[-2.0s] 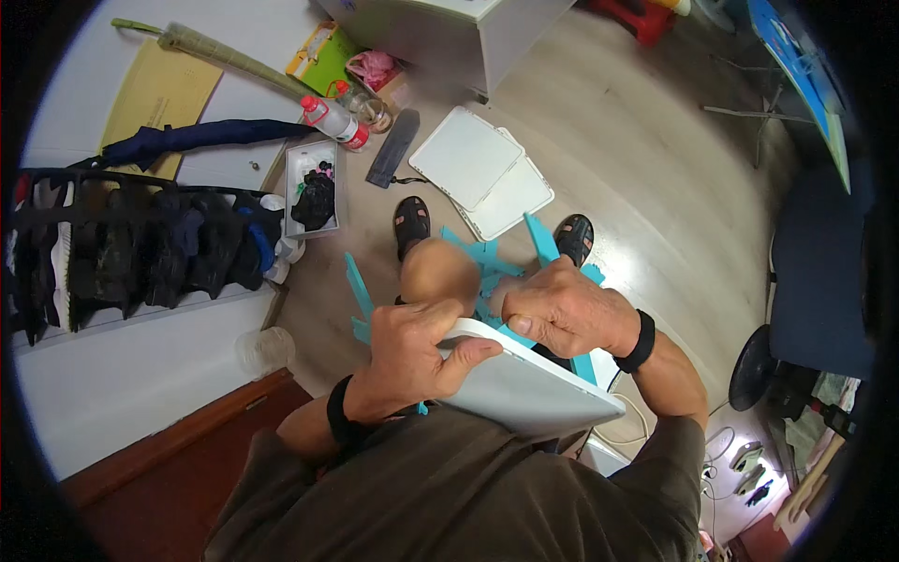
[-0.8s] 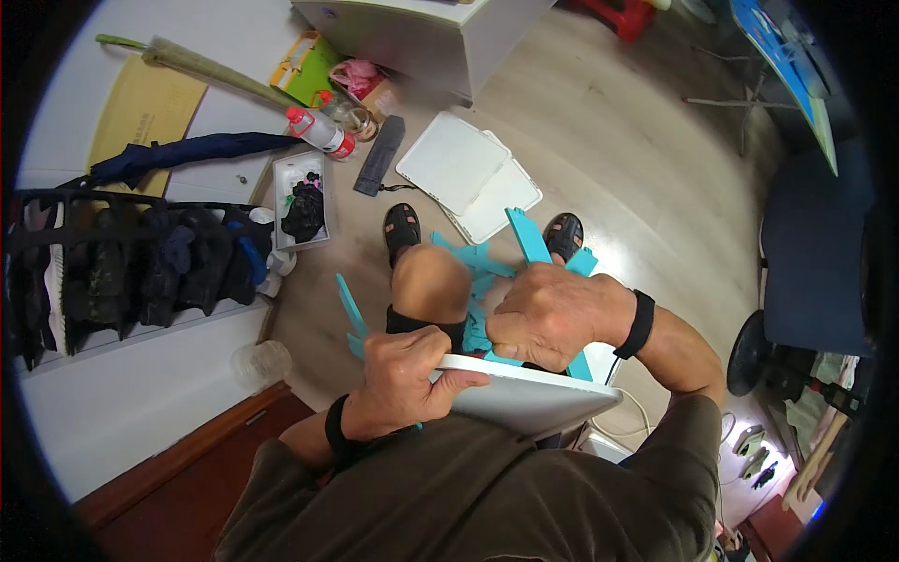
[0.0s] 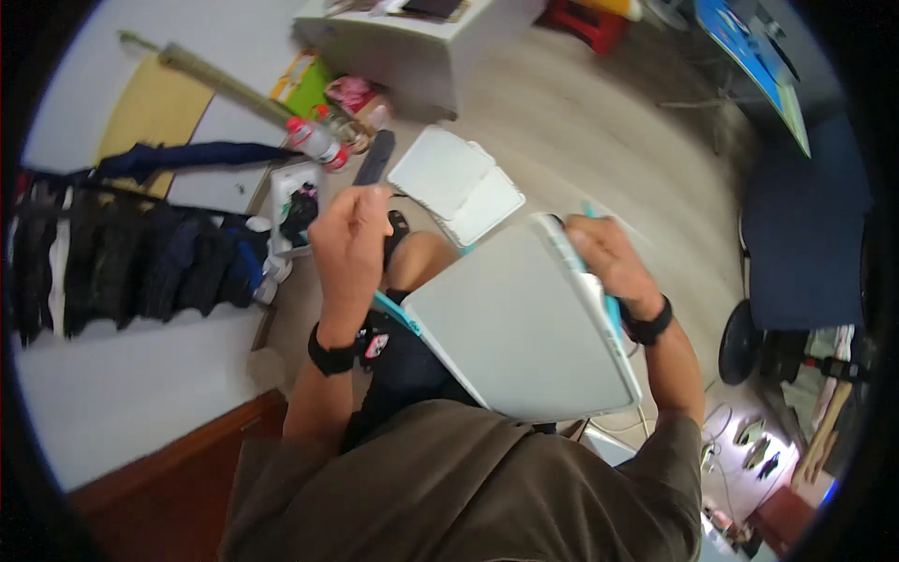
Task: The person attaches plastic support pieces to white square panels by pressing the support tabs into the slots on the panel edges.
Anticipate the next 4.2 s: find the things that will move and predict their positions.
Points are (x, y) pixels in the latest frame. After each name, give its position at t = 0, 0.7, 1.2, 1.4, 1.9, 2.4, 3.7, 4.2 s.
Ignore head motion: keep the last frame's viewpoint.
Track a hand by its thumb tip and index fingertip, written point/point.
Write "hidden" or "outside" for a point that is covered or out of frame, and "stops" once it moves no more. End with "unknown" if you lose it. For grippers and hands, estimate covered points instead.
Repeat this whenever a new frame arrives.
white square panel: (523, 323) (631, 336) (569, 310) (551, 322) (474, 379) (444, 357) (470, 292) (457, 350)
teal X-shaped support: (604, 281) (634, 304) (651, 317) (633, 329) (559, 382) (570, 384) (594, 428) (546, 407)
teal X-shaped support: (398, 312) (474, 230) (464, 267) stops
left hand: (385, 190)/(382, 191) (534, 246)/(530, 243) (504, 244)/(513, 232) (541, 189)/(548, 176) (559, 275)/(557, 291) (469, 257)/(461, 269) (339, 183)/(368, 195) (380, 371)/(368, 363)
right hand: (570, 233)/(571, 252) (734, 279)/(717, 296) (644, 249)/(644, 276) (619, 259)/(627, 283) (534, 306)/(523, 320) (542, 322)/(543, 340) (628, 398)/(614, 389) (557, 356)/(549, 340)

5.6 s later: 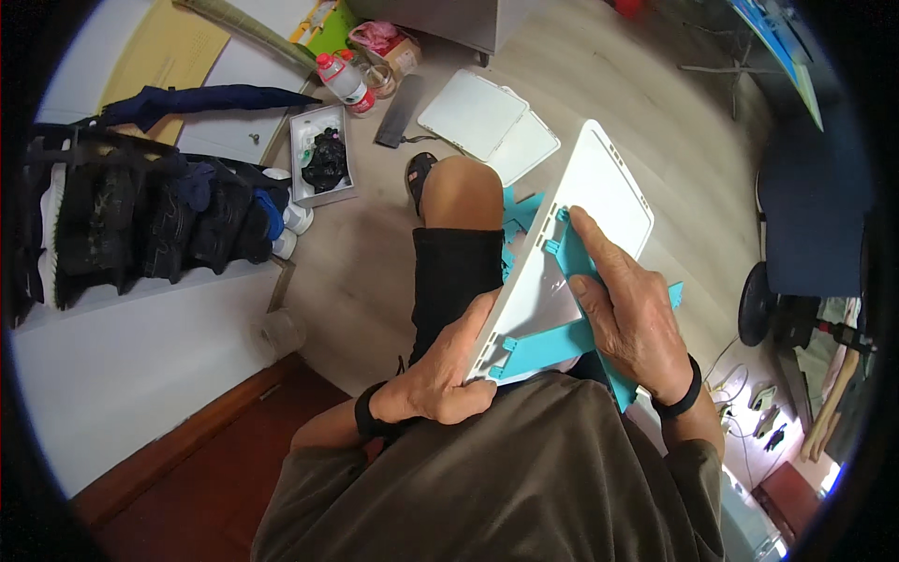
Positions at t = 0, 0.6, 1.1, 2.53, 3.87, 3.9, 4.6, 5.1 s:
white square panel: (565, 253) (569, 267) (568, 272) (555, 290) (512, 266) (511, 264) (518, 242) (516, 220)
teal X-shaped support: (601, 320) (603, 333) (601, 337) (611, 326) (520, 241) (525, 247) stops
left hand: (485, 388)/(518, 290) (514, 391)/(529, 295) (515, 389)/(524, 304) (535, 392)/(529, 309) (445, 293)/(457, 248) (446, 291)/(460, 245) (459, 276)/(460, 242) (462, 268)/(461, 237)
right hand: (577, 284)/(580, 207) (586, 290)/(587, 217) (580, 293)/(581, 227) (563, 279)/(552, 223) (687, 236)/(677, 183) (682, 245)/(680, 190) (534, 191)/(485, 171) (523, 176)/(500, 172)

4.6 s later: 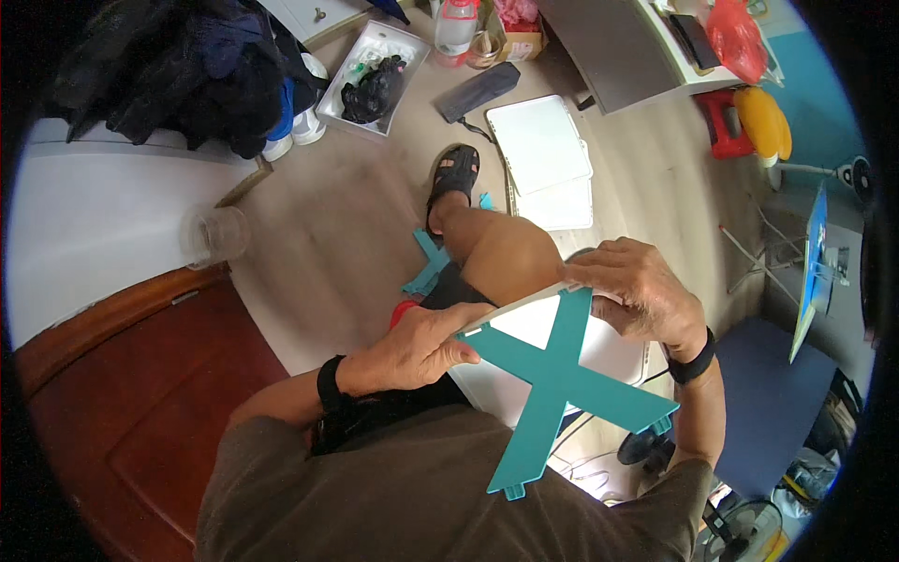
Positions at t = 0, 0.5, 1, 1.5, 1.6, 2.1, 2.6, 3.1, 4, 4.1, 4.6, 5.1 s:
white square panel: (551, 354) (552, 351) (551, 360) (548, 354) (549, 355) (548, 347) (557, 371) (546, 401) (525, 297) (527, 282) (516, 288) (488, 283)
teal X-shaped support: (555, 377) (550, 384) (535, 387) (541, 374) (532, 379) (498, 361) (457, 392) (424, 455) (444, 278) (438, 262) (431, 321) (401, 371)
left hand: (482, 353)/(491, 307) (484, 341)/(494, 301) (480, 337)/(491, 307) (489, 336)/(498, 309) (485, 340)/(498, 307) (572, 280)/(548, 294) (574, 362)/(557, 336) (546, 435)/(552, 371) (502, 232)/(494, 229) (487, 227)/(487, 226) (424, 266)/(437, 257) (398, 252)/(403, 224)
right hand: (588, 312)/(565, 269) (590, 295)/(569, 269) (589, 296)/(569, 271) (590, 294)/(583, 273) (602, 298)/(597, 279) (604, 306)/(604, 289) (605, 341)/(610, 317) (632, 404)/(627, 391) (647, 301)/(635, 276) (672, 320)/(652, 295) (584, 387)/(580, 374) (495, 363)/(503, 359)

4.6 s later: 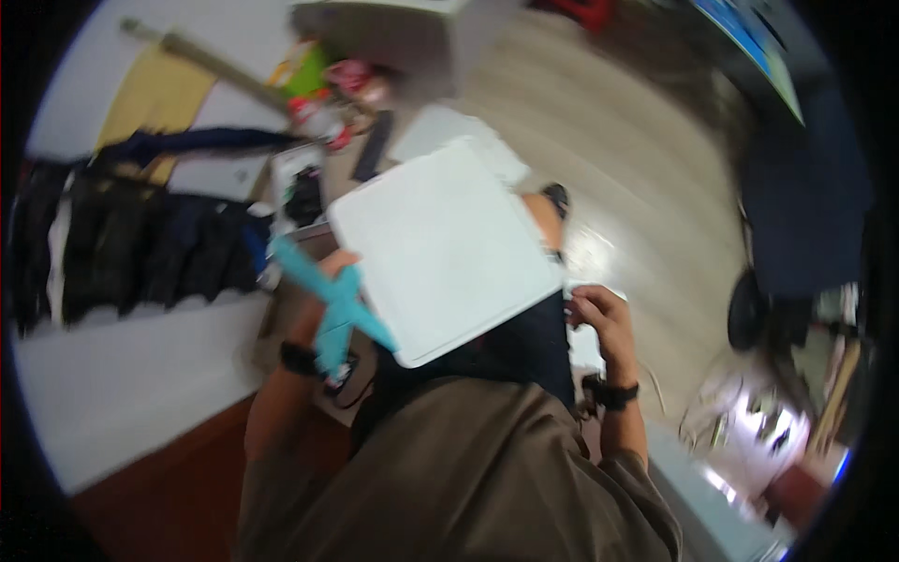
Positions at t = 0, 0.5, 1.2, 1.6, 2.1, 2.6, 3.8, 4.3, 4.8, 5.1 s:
white square panel: (447, 253) (430, 265) (434, 277) (438, 270) (453, 267) (453, 267) (468, 271) (460, 272) stops
teal X-shaped support: (341, 298) (346, 345) (372, 343) (362, 345) (363, 349) (363, 349) (384, 349) stops
teal X-shaped support: hidden (547, 318) (533, 337) (563, 321) (629, 264) (552, 247) (427, 147) (425, 139) (422, 145) (419, 152)
left hand: (348, 276)/(359, 266) (336, 279)/(344, 264) (311, 251)/(317, 223) (300, 242)/(303, 213) (309, 206)/(295, 171) (417, 228)/(430, 187) (392, 194)/(397, 187) (390, 196)/(399, 182) (373, 209)/(393, 199) (374, 213)/(393, 203)
right hand: (579, 295)/(572, 287) (547, 341)/(554, 333) (541, 341)/(545, 336) (562, 328)/(563, 321) (629, 265)/(638, 246) (544, 249)/(554, 176) (461, 180)/(444, 151) (413, 166)/(412, 160) (411, 168)/(413, 168) (408, 170)/(407, 167)

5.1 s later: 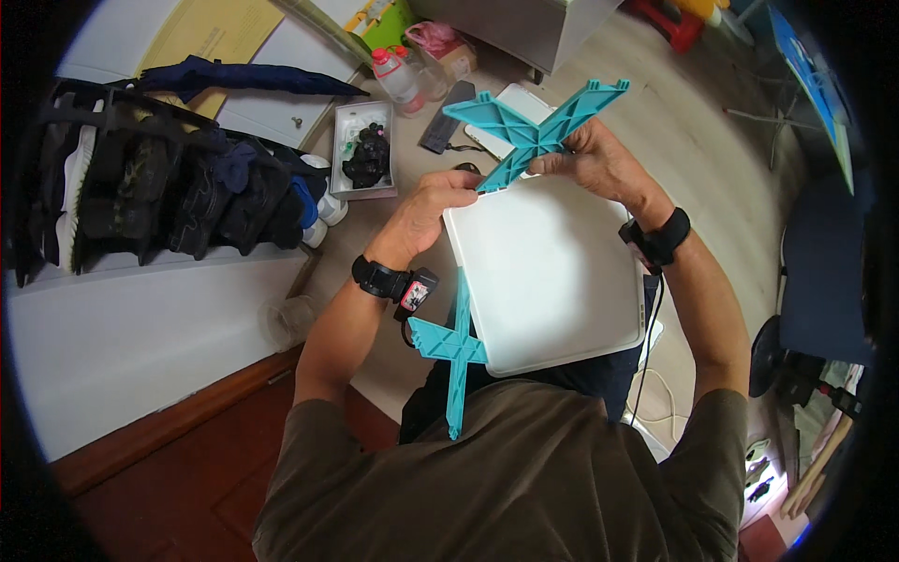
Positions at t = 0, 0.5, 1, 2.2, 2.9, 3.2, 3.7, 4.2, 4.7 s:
white square panel: (544, 274) (547, 276) (548, 271) (543, 275) (541, 282) (542, 281) (540, 273) (549, 266) (570, 282)
teal X-shaped support: (461, 346) (458, 343) (460, 349) (450, 353) (443, 350) (447, 351) (456, 348) (487, 346) (533, 393)
teal X-shaped support: (537, 140) (538, 133) (531, 125) (515, 139) (537, 169) (543, 173) (553, 164) (607, 163) (658, 187)
left hand: (473, 193)/(490, 186) (488, 186)/(493, 179) (483, 191)/(485, 192) (474, 193)/(472, 186) (483, 192)/(484, 182) (481, 195)/(485, 183) (486, 186)/(489, 173) (510, 171)/(514, 156) (557, 173)/(564, 156)
right hand: (529, 158)/(527, 154) (532, 155)/(537, 152) (599, 164)/(582, 156) (585, 168)/(579, 157) (585, 176)/(578, 167) (588, 182)/(576, 173) (678, 195)/(675, 173) (659, 208)/(648, 135) (674, 208)/(675, 188)

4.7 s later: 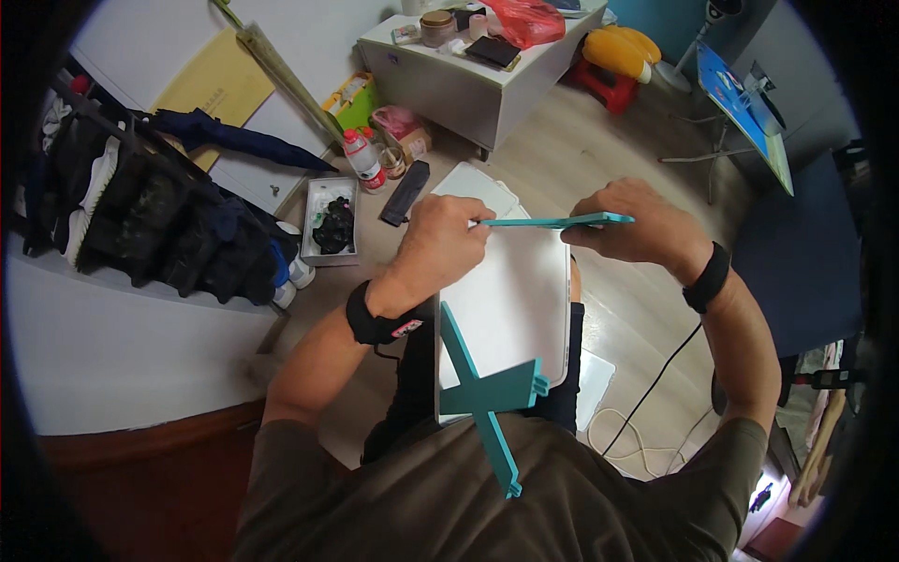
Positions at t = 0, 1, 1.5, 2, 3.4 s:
white square panel: (503, 312) (559, 311) (558, 268) (520, 293) (520, 320)
teal X-shaped support: (476, 395) (560, 442) (576, 422) (556, 432) (566, 435)
teal X-shaped support: (562, 222) (624, 305) (608, 314) (561, 353) (568, 388)
left hand: (481, 222)/(487, 210) (539, 215)/(582, 226) (518, 325)/(555, 195) (448, 397)/(475, 241) (486, 380)/(484, 279)
right hand: (576, 235)/(578, 221) (624, 319)/(624, 254) (616, 300)/(616, 248) (585, 331)/(555, 289) (575, 378)/(546, 337)

